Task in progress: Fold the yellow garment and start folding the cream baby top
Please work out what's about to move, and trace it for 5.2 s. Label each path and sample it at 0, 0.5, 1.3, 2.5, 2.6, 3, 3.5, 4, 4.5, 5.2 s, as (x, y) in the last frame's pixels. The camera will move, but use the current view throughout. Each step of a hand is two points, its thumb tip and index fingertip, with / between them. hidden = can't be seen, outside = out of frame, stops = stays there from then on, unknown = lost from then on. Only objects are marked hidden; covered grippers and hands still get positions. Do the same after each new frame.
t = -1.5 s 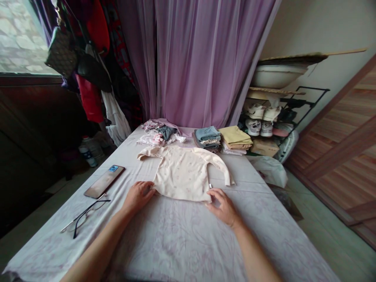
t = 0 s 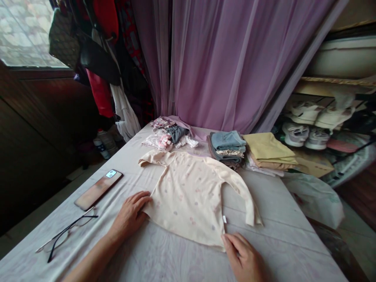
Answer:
left hand: (139, 214)/(152, 200) (140, 215)/(153, 201) (142, 210)/(148, 202) (160, 222)/(166, 204) (160, 222)/(167, 204) (159, 221)/(166, 205) (160, 222)/(167, 206) (189, 216)/(195, 212) (218, 212)/(223, 200) (216, 206)/(218, 195)
right hand: (224, 239)/(220, 241) (220, 245)/(219, 237) (231, 241)/(225, 233) (163, 182)/(160, 175) (164, 178)/(161, 171) (162, 181)/(160, 173) (187, 210)/(187, 196) (236, 239)/(226, 232) (228, 242)/(224, 243) (222, 185)/(222, 184)

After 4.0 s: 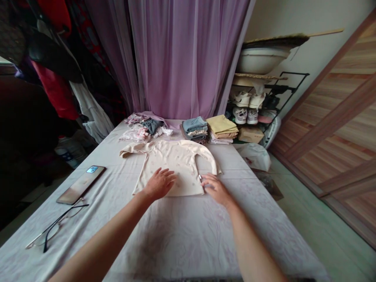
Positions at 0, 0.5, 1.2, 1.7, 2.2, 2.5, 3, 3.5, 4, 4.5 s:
left hand: (172, 182)/(177, 179) (194, 176)/(196, 167) (192, 172)/(193, 165) (194, 175)/(196, 167) (200, 185)/(201, 173) (198, 192)/(200, 179) (171, 180)/(171, 171) (138, 163)/(135, 155) (120, 149)/(122, 147) (137, 157)/(140, 147)
right hand: (207, 188)/(201, 186) (202, 192)/(200, 193) (195, 157)/(195, 157) (195, 156)/(196, 153) (195, 163)/(192, 162) (198, 165)/(195, 163) (189, 181)/(185, 175) (190, 180)/(187, 174) (191, 179)/(187, 174) (211, 167)/(215, 162)

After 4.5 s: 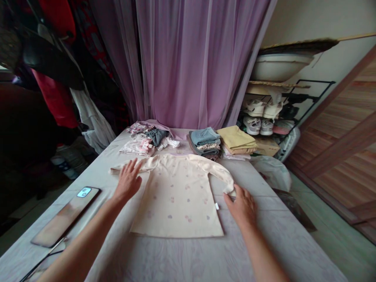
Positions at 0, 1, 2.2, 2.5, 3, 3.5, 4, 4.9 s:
cream long-sleeved baby top: (179, 190) (177, 192) (181, 193) (176, 192) (172, 190) (166, 191) (167, 189) (169, 188)
left hand: (138, 177)/(142, 163) (154, 181)/(154, 171) (192, 162)/(191, 157) (172, 164)/(170, 162) (165, 158)/(163, 158) (148, 158)/(145, 159) (154, 163)/(159, 158) (188, 193)/(188, 181)
right hand: (228, 191)/(232, 185) (210, 188)/(208, 183) (210, 199)/(211, 201) (210, 204)/(211, 206) (206, 208)/(202, 205) (182, 213)/(179, 209) (181, 210)/(176, 209) (194, 220)/(195, 230)

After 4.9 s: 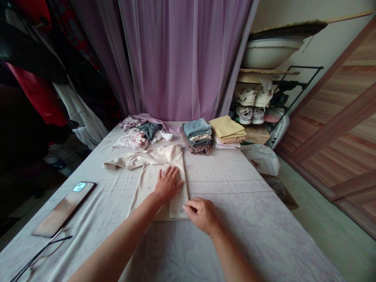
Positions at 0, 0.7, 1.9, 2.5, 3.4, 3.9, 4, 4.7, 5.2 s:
cream long-sleeved baby top: (162, 179) (162, 179) (162, 181) (161, 178) (162, 180) (162, 180) (162, 180) (162, 166) (162, 165)
left hand: (181, 182)/(181, 171) (187, 193)/(186, 177) (189, 196)/(188, 180) (184, 214)/(187, 190) (176, 208)/(179, 198) (180, 197)/(184, 191) (180, 200)/(183, 193) (143, 159)/(142, 160) (146, 157)/(146, 160)
right hand: (186, 205)/(187, 214) (178, 149)/(183, 145) (176, 155)/(175, 149) (181, 180)/(177, 171) (193, 204)/(189, 204) (188, 214)/(186, 213) (187, 207)/(185, 207) (185, 153)/(183, 155) (180, 160)/(182, 153)

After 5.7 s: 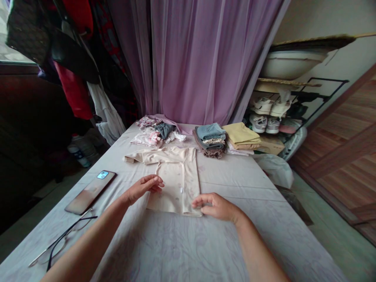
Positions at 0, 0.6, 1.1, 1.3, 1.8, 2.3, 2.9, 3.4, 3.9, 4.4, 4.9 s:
left hand: (160, 179)/(162, 186) (158, 196)/(160, 193) (156, 197)/(154, 187) (153, 194)/(153, 189) (153, 186)/(154, 183) (153, 186)/(158, 180) stops
right hand: (201, 212)/(191, 207) (194, 200)/(190, 202) (193, 200)/(196, 191) (198, 199)/(197, 190) (200, 194)/(198, 193) stops

